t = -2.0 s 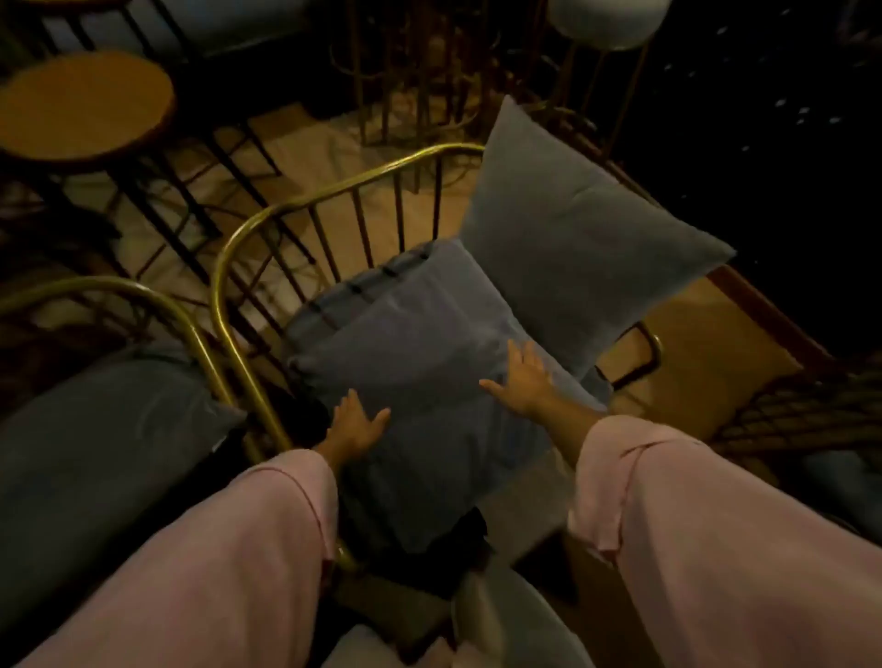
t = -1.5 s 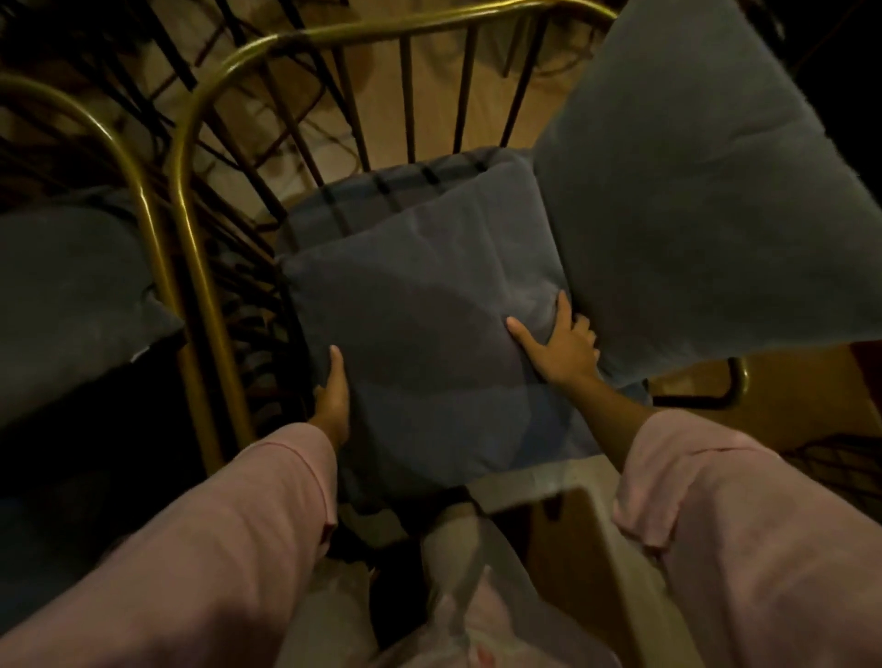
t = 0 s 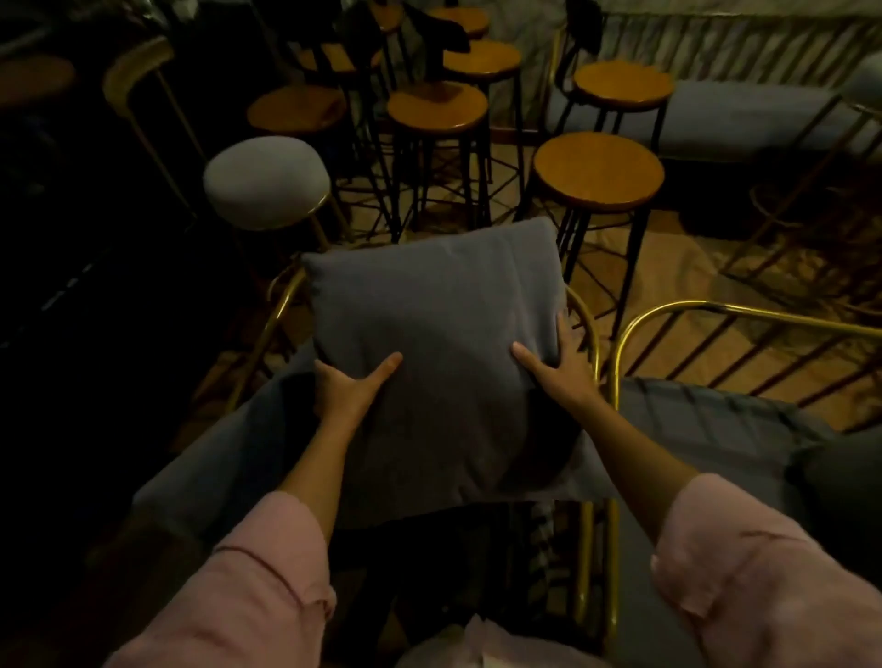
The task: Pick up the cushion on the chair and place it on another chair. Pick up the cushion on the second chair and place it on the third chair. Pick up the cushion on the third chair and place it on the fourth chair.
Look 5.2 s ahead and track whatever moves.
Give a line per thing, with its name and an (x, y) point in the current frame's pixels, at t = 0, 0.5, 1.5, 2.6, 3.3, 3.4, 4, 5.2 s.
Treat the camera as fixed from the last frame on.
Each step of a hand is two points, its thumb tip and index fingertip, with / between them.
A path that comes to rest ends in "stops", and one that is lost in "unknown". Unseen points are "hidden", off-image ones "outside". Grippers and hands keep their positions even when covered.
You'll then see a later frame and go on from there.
blue velvet cushion: (448, 369) (465, 396) hidden (398, 385) (398, 385) (398, 385) (444, 412) (815, 304)
grey velvet cushion: (848, 496) (848, 496) outside (808, 549) (782, 556) stops
left hand: (398, 348)/(318, 355) (502, 361)/(455, 325) (854, 506)/(830, 522) (766, 517)/(703, 514) (746, 487)/(691, 436) (727, 464)/(673, 415) (424, 341)/(376, 326) (827, 243)/(762, 260)
right hand: (511, 344)/(562, 312) (629, 412)/(662, 400) outside outside (829, 523)/(847, 526) (795, 499)/(804, 495) (560, 356)/(580, 360) outside

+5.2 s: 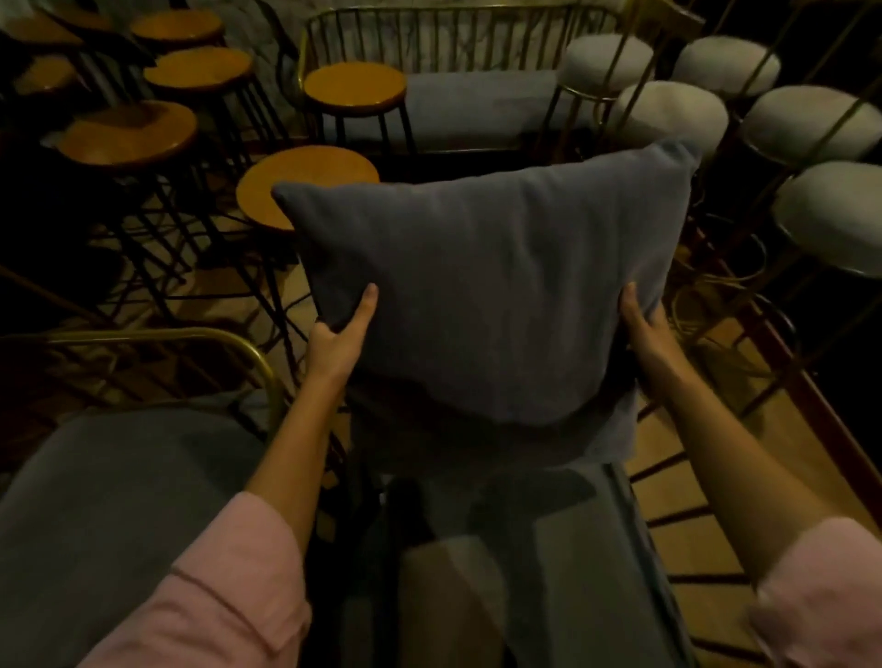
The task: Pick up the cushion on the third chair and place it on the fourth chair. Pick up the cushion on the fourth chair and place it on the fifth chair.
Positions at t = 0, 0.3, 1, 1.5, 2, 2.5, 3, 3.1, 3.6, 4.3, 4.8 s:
blue velvet cushion: (493, 310) (500, 327) (509, 363) stops
grey velvet cushion: (124, 510) (124, 510) (124, 510) (124, 510) (120, 523) (92, 525) outside (61, 528) (534, 595) (534, 646) (594, 512)
left hand: (370, 285)/(358, 302) (421, 330)/(396, 336) (370, 434)/(332, 419) (100, 580)/(51, 579) (36, 521)/outside outside outside outside outside/(347, 573) outside/(378, 608) outside
right hand: (624, 271)/(640, 272) (633, 299)/(630, 297) (530, 435)/(540, 433) (257, 496)/(261, 512) (190, 489)/(257, 484) (140, 474)/(233, 457) (72, 524)/(188, 445) (149, 544)/(256, 450) outside/(780, 640) outside/(639, 645) outside/(292, 583)

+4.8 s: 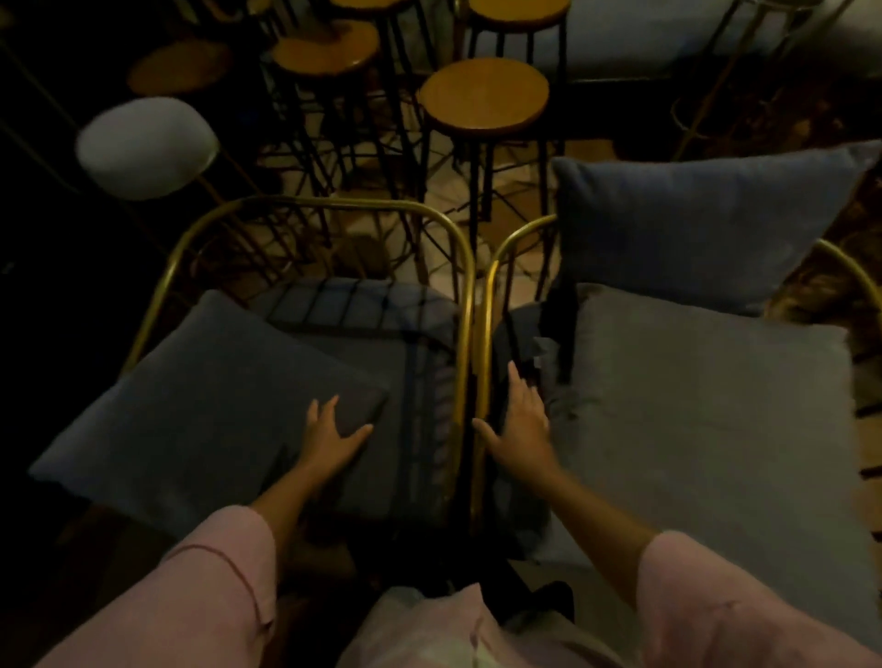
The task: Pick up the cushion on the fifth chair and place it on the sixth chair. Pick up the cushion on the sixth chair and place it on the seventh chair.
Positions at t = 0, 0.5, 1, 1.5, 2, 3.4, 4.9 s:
grey velvet cushion: (717, 441) (717, 441) hidden hidden hidden (694, 442) (257, 159)
blue velvet cushion: (207, 413) (207, 406) (217, 403) (268, 384) (303, 390) (326, 394) (326, 394)
left hand: (369, 429)/(334, 399) (206, 391)/(164, 364) (208, 359)/(160, 343) (187, 352)/(194, 365) (234, 375)/(219, 382) (644, 361)/(591, 377) (147, 141)/(156, 174)
right hand: (473, 421)/(514, 367) (322, 430)/(382, 435) (310, 405)/(327, 430) (326, 375)/(371, 367) (356, 381)/(397, 372) (811, 438)/(841, 455) (336, 140)/(380, 155)

